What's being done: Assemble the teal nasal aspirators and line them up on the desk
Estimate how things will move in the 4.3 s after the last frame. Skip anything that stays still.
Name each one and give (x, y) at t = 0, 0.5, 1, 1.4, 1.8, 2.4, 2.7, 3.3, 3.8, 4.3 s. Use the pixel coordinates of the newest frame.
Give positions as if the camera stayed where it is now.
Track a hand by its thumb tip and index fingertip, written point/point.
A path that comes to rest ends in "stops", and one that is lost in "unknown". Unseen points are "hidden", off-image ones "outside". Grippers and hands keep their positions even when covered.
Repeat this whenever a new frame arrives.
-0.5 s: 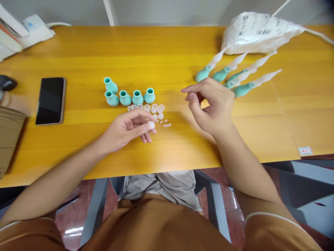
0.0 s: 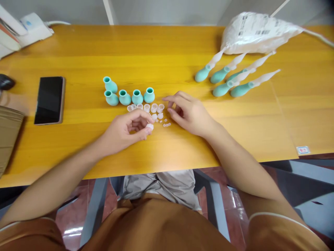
clear plastic connector tube: (161, 107) (161, 109) (166, 107) hidden hidden hidden hidden hidden (171, 128) (173, 117)
tiny translucent valve: (170, 124) (170, 124) (170, 124) (170, 124) (169, 125) (160, 137) (157, 139) (157, 143) (152, 134) (151, 131)
left hand: (153, 129)/(151, 126) (146, 133)/(147, 134) (149, 134)/(150, 133) (150, 135)/(151, 133) (150, 136)/(150, 131) (158, 141)/(160, 136) (157, 141)/(159, 141) (156, 144)/(158, 143) (156, 139)/(154, 134) (156, 134)/(152, 131)
right hand: (170, 110)/(161, 102) (164, 112)/(156, 105) (164, 110)/(164, 109) (179, 104)/(180, 107) (171, 126)/(171, 125) (160, 143)/(163, 139) (157, 144)/(159, 140) (155, 149)/(156, 142) (164, 145)/(159, 133) (167, 125)/(155, 125)

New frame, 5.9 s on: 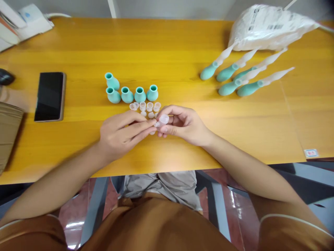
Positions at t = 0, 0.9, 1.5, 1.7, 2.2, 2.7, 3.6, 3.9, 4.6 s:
white silicone nozzle tip: (152, 132) (152, 132) (152, 132) (152, 132) (152, 132) (151, 132) (152, 123) (153, 124) (154, 127)
clear plastic connector tube: (163, 121) (163, 130) (163, 132) (167, 128) (182, 112) (178, 113) (166, 122) (165, 124) (163, 127)
tiny translucent valve: (157, 125) (157, 134) (157, 136) (161, 132) (175, 118) (171, 117) (166, 123) (165, 126) (163, 130)
left hand: (153, 128)/(161, 125) (160, 136)/(154, 134) (163, 139)/(155, 137) (160, 135)/(154, 134) (151, 138)/(155, 133) (149, 133)/(148, 133) (155, 127)/(153, 122) (156, 129)/(155, 124) (156, 129)/(153, 129)
right hand: (158, 132)/(159, 122) (159, 144)/(157, 131) (160, 147)/(157, 133) (163, 141)/(160, 129) (173, 126)/(173, 114) (170, 123)/(169, 117) (165, 134)/(165, 123) (164, 132)/(161, 126) (169, 128)/(159, 130)

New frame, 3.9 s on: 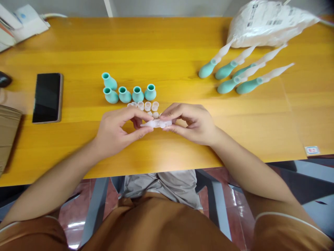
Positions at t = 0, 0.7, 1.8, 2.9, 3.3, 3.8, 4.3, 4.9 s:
white silicone nozzle tip: (150, 124) (151, 127) (152, 127) (150, 132) (166, 116) (168, 112) (182, 109) (184, 107)
clear plastic connector tube: (163, 124) (161, 127) (162, 127) (159, 130) (171, 120) (163, 115) (168, 113) (168, 112)
tiny translucent valve: (163, 125) (161, 130) (159, 128) (158, 134) hidden hidden hidden hidden
teal rubber bulb: (111, 96) (111, 96) (111, 96) (111, 96) (110, 95) (109, 95) (103, 86) (138, 120)
left hand: (153, 129)/(153, 124) (153, 129)/(151, 129) (153, 132)/(152, 131) (155, 136)/(154, 130) (122, 99)/(123, 97) (119, 97)/(105, 91) (117, 93)/(103, 80) (141, 124)/(147, 112)
right hand: (162, 132)/(159, 126) (166, 128)/(157, 130) (161, 134)/(154, 127) (156, 137)/(153, 131) (162, 129)/(159, 122) (163, 121)/(161, 115) (166, 119)/(168, 111) (172, 117)/(168, 111)

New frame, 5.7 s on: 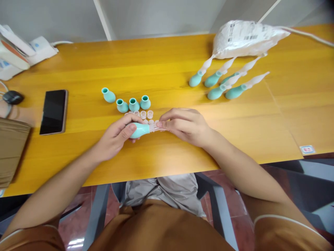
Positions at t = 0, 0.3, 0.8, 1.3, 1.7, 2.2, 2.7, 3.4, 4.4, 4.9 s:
white silicone nozzle tip: hidden hidden (168, 127) (166, 126) (166, 127) (165, 127) (167, 123) (219, 74) (215, 76) (216, 76)
clear plastic connector tube: (156, 127) (155, 127) (157, 127) (157, 128) (157, 128) (157, 130) (157, 127) (210, 83) (206, 85) (207, 86)
teal rubber bulb: (139, 130) (138, 130) (140, 130) (141, 132) (142, 133) (142, 133) (141, 132) (199, 92) stops
left hand: (139, 126)/(144, 127) (142, 133)/(145, 127) (144, 137)/(147, 125) (147, 140)/(147, 126) (148, 142)/(148, 127) (148, 141)/(148, 129) (146, 141)/(147, 125) (142, 132)/(146, 127) stops
right hand: (162, 127)/(155, 130) (162, 129)/(157, 130) (161, 132)/(155, 129) (160, 134)/(155, 128) (160, 135)/(154, 128) (158, 136)/(155, 129) (158, 132)/(156, 127) (208, 79)/(219, 76) (203, 83)/(216, 79) (204, 83)/(216, 79)

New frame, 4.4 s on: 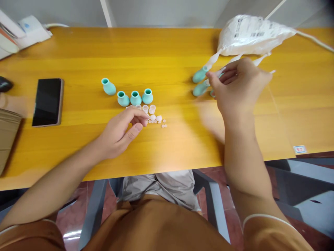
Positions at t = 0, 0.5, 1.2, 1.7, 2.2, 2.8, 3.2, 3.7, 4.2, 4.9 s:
white silicone nozzle tip: (159, 119) (159, 119) (159, 119) (158, 118) (162, 114) (165, 112) (165, 111) (164, 114) (155, 122) (152, 122)
left hand: (143, 126)/(149, 122) (143, 126)/(149, 122) (128, 113)/(136, 115) (134, 120)/(140, 123) (144, 125)/(144, 126) (145, 123)/(142, 125) (146, 124)/(144, 124) (141, 125)/(145, 127) (144, 126)/(145, 125) (145, 125)/(146, 125)
right hand: (207, 79)/(221, 75) (208, 79)/(220, 76) (270, 74)/(238, 85) (160, 120)/(158, 118) (164, 115)/(164, 115) (166, 113)/(167, 114) (166, 112)/(168, 113) (165, 116)/(169, 113) (158, 126)/(161, 121) (155, 127)/(158, 123)

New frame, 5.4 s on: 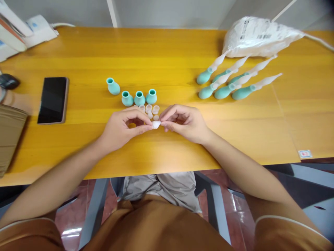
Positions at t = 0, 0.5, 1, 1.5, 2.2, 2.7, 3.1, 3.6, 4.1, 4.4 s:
white silicone nozzle tip: (157, 125) (156, 125) (156, 128) (156, 131) (157, 128) (177, 106) (182, 107) (172, 108) (171, 110) (171, 110)
left hand: (154, 126)/(151, 127) (156, 126)/(150, 126) (157, 129)/(151, 129) (158, 132)/(150, 132) (153, 130)/(150, 129) (146, 119)/(144, 125) (139, 116)/(142, 116) (142, 112)/(139, 109) (139, 113)/(135, 108) (135, 116)/(134, 115)
right hand: (160, 127)/(162, 123) (159, 130)/(161, 126) (157, 131)/(159, 129) (158, 132)/(160, 131) (159, 129)/(159, 127) (183, 103)/(180, 103) (183, 96)/(182, 103) (171, 106)/(172, 109) (171, 111)/(171, 111) (173, 106)/(173, 105)

